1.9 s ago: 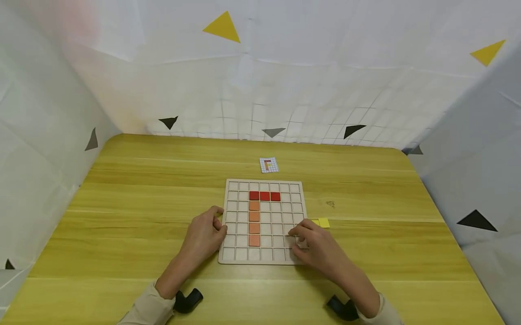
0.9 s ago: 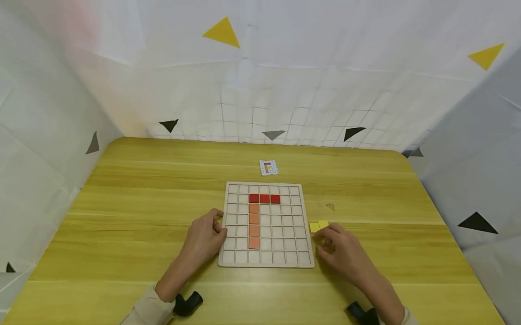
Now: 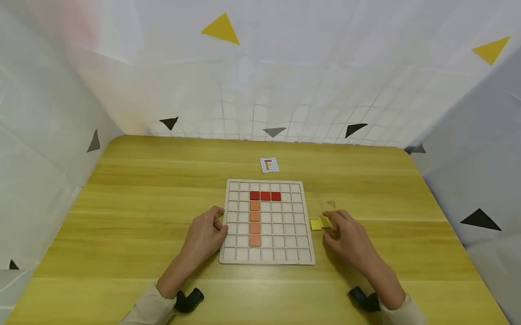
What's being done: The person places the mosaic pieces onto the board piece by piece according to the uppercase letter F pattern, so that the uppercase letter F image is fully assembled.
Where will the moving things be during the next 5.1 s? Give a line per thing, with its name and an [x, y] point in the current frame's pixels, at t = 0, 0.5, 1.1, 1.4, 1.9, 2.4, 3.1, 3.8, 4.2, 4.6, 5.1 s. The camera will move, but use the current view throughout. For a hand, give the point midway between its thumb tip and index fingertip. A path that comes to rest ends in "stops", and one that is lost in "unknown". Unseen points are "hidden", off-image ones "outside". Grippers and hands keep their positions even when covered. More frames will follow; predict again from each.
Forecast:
yellow square mosaic tile: [326, 222] [325, 221] [325, 224] [326, 225] [326, 226] [327, 227] [326, 226] [320, 225] [315, 225] [311, 223] [306, 222]
right hand: [330, 225] [328, 224] [329, 226] [329, 227] [331, 227] [331, 229] [329, 227] [323, 227] [318, 226] [315, 226] [309, 224]

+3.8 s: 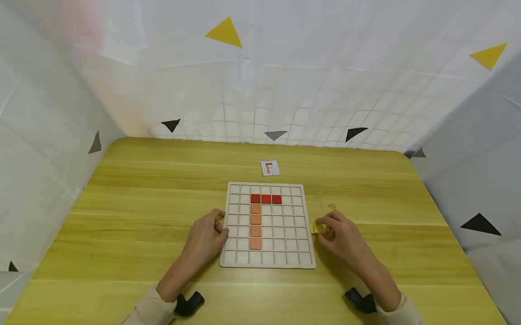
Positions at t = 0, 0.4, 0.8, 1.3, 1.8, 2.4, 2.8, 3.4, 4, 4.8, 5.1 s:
yellow square mosaic tile: [321, 228] [316, 228] [313, 227] [307, 225] [301, 224] [295, 224] [291, 224] [284, 224] [279, 223] [274, 223] [271, 223]
right hand: [323, 230] [319, 230] [316, 229] [310, 227] [304, 227] [297, 227] [293, 227] [286, 226] [281, 225] [276, 225] [274, 224]

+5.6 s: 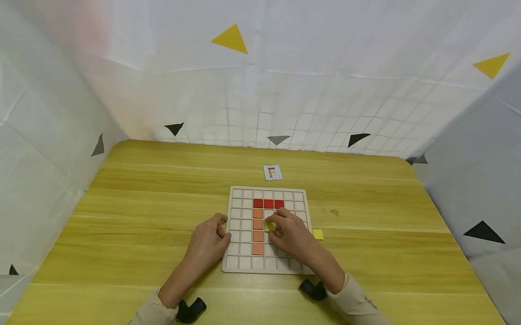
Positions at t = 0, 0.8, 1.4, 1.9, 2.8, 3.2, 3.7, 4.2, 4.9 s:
right hand: [273, 229] [273, 228] [281, 228] [296, 231] [319, 235] [320, 236] [323, 238] [324, 237] [320, 235]

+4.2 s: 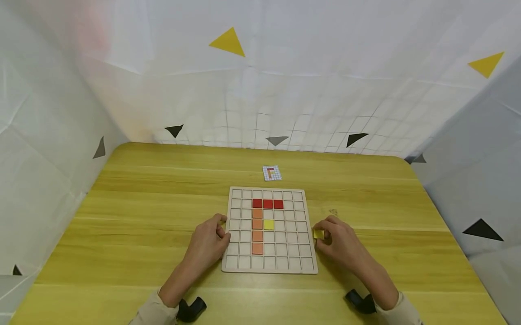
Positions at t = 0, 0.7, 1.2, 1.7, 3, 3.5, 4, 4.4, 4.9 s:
yellow square mosaic tile: [319, 234] [316, 232] [311, 230] [303, 227] [292, 226] [287, 226] [284, 225] stops
right hand: [322, 236] [319, 234] [313, 232] [305, 230] [295, 229] [291, 229] [287, 228] stops

